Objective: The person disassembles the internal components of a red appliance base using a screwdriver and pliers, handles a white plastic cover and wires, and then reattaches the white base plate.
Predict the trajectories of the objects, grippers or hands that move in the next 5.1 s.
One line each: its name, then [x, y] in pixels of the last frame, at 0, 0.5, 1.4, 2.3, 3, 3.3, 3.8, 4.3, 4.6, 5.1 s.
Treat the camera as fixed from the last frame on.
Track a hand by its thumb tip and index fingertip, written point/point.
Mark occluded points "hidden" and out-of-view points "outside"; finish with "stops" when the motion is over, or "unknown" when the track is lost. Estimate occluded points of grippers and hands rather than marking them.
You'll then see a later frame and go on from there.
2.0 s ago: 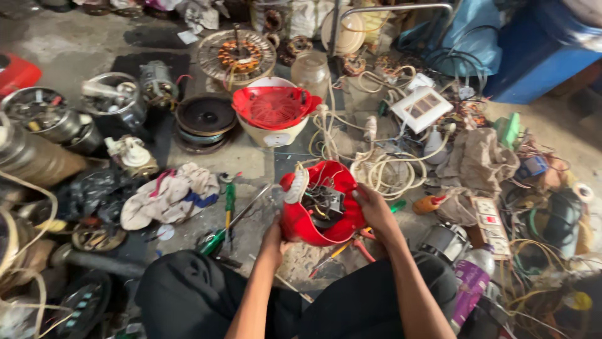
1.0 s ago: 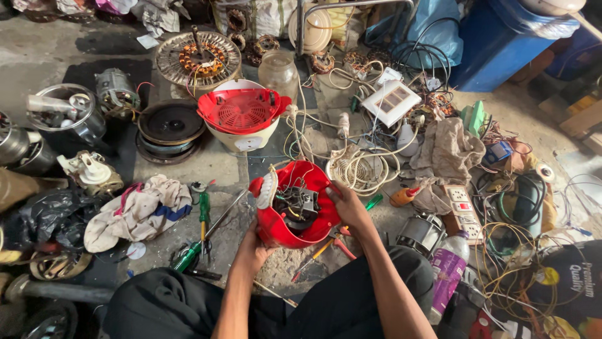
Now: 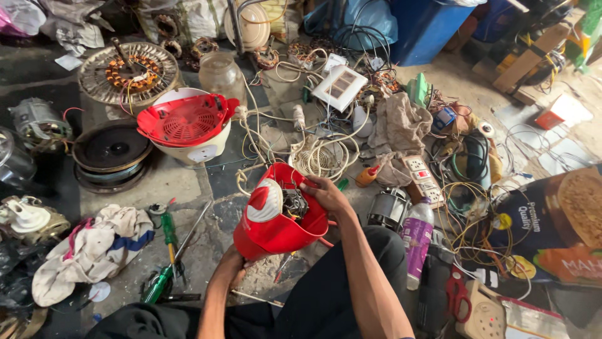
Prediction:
red appliance housing with motor: [280, 213] [282, 215] [281, 216] [280, 215] [258, 228] [241, 239] stops
small orange oil bottle with red nozzle: [368, 175] [368, 175] [368, 175] [368, 175] [368, 175] [368, 175] [368, 175] [367, 173] [368, 155] [361, 162]
left hand: [252, 243]/[257, 245] [248, 245]/[254, 243] [250, 247]/[255, 239] [248, 244]/[252, 240] [216, 246]/[230, 256] [220, 256]/[227, 256] [195, 272]/[206, 269] [191, 273]/[203, 272] [197, 271]/[206, 269] [199, 272]/[204, 272]
right hand: [301, 185]/[304, 177] [301, 186]/[304, 178] [304, 188]/[306, 180] [302, 186]/[305, 177] [282, 200]/[285, 188] [272, 208]/[271, 197] [287, 202]/[287, 194] [344, 169]/[344, 171] [341, 163]/[340, 147] [333, 160]/[335, 162]

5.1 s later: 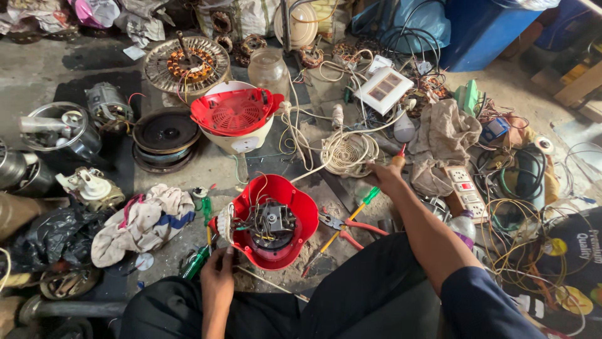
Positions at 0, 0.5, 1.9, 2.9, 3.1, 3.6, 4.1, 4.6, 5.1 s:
red appliance housing with motor: [269, 222] [269, 222] [269, 222] [269, 222] [269, 222] [269, 222] [269, 222] [280, 229] [232, 184]
white vented plastic base plate: [348, 154] [352, 156] outside outside outside outside [335, 308] [350, 306] [313, 254]
left hand: [229, 251]/[234, 252] [231, 250]/[234, 249] [304, 294]/[316, 257] [274, 277]/[305, 259] [277, 280]/[305, 262] [283, 281]/[304, 274] outside/[353, 298] [276, 256]/[256, 252] [214, 214]/[224, 203]
right hand: [366, 161]/[368, 163] [374, 156]/[381, 163] [375, 298]/[365, 280] [319, 320]/[313, 302] [321, 318]/[317, 300] [323, 318]/[320, 298] [356, 307]/[356, 270] [381, 289]/[376, 271] [340, 251]/[337, 234]

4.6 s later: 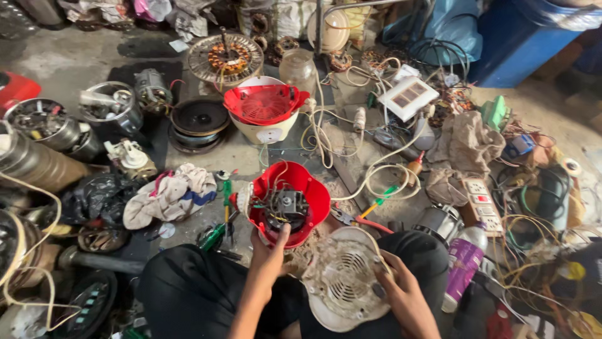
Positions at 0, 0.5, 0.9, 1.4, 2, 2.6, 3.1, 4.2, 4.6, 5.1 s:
red appliance housing with motor: [285, 204] [244, 160] [223, 144] [239, 148] stops
white vented plastic base plate: [345, 278] [314, 229] [283, 210] [274, 205] stops
yellow wire leads with probes: hidden hidden hidden hidden hidden hidden hidden [454, 269] [377, 260] [390, 255]
left hand: [279, 230]/[261, 227] [225, 187]/[235, 179] [194, 159]/[203, 153] [211, 137]/[210, 136] [218, 135]/[217, 131] [163, 180]/[162, 184] [207, 219]/[204, 224] [368, 237]/[399, 251] [328, 218]/[334, 217] [308, 238]/[312, 237]
right hand: [378, 270]/[374, 255] [341, 232]/[340, 218] [307, 216]/[304, 209] [298, 209]/[299, 210] [312, 209]/[314, 211] [289, 275]/[293, 263] [374, 254]/[374, 249] [473, 274]/[451, 273] [381, 273]/[363, 264] [545, 260]/[522, 249]

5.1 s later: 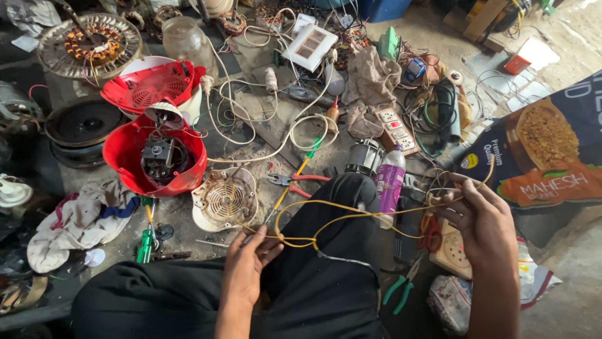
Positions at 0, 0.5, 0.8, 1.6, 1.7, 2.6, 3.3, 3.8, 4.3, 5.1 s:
yellow wire leads with probes: [343, 221] [319, 230] [323, 219] [324, 212] [327, 215] [321, 213] [236, 308] [282, 314] [294, 268] [335, 224]
left hand: [261, 231]/[264, 228] [272, 227]/[279, 226] [298, 231]/[305, 233] [298, 249]/[310, 228] [302, 259]/[306, 245] [205, 279]/[199, 270] outside/[221, 315] [221, 319]/[211, 310] [206, 299]/[180, 288] [174, 255]/[194, 257]
right hand: [472, 182]/[452, 178] [340, 306]/[347, 296] [333, 271]/[349, 269] [314, 206]/[312, 186] [324, 204]/[319, 186] [461, 235]/[472, 228] [225, 306]/[211, 296] [303, 274]/[291, 274] [278, 231]/[280, 237] [257, 306]/[247, 289]

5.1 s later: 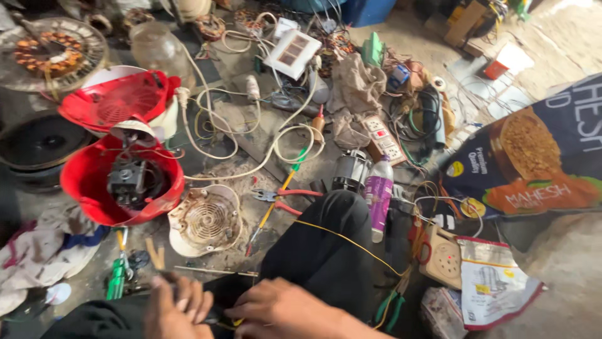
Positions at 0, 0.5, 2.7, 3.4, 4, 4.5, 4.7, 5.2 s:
yellow wire leads with probes: [325, 240] [285, 271] [264, 259] [258, 258] [249, 286] [252, 296] [272, 283] [315, 254]
left hand: [153, 281]/[176, 281] [141, 287]/[161, 263] [168, 290]/[186, 280] [245, 275]/[251, 273] [195, 276]/[206, 274] [192, 271]/[203, 263] [201, 254]/[208, 248] [241, 190]/[242, 185]
right hand: [245, 335]/[234, 317] [493, 207]/[486, 208] [378, 126]/[374, 120] [237, 266]/[235, 278] [249, 236]/[242, 231] [244, 240]/[240, 242] [239, 276]/[236, 277] [275, 249]/[273, 246]

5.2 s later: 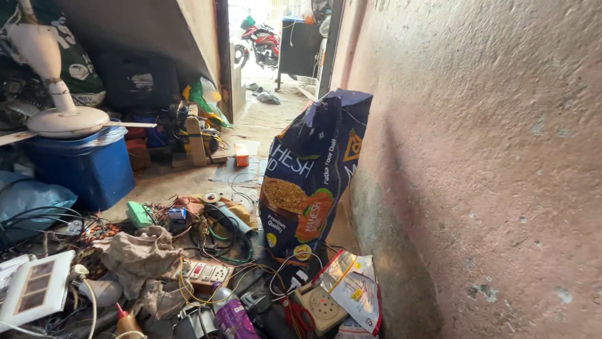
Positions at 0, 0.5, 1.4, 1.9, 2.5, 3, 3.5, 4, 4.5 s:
yellow wire leads with probes: [246, 333] [274, 289] outside outside stops
left hand: [144, 307]/[145, 300] [116, 337]/[109, 328] outside outside stops
right hand: outside [172, 310]/[171, 305] outside/[151, 336] stops

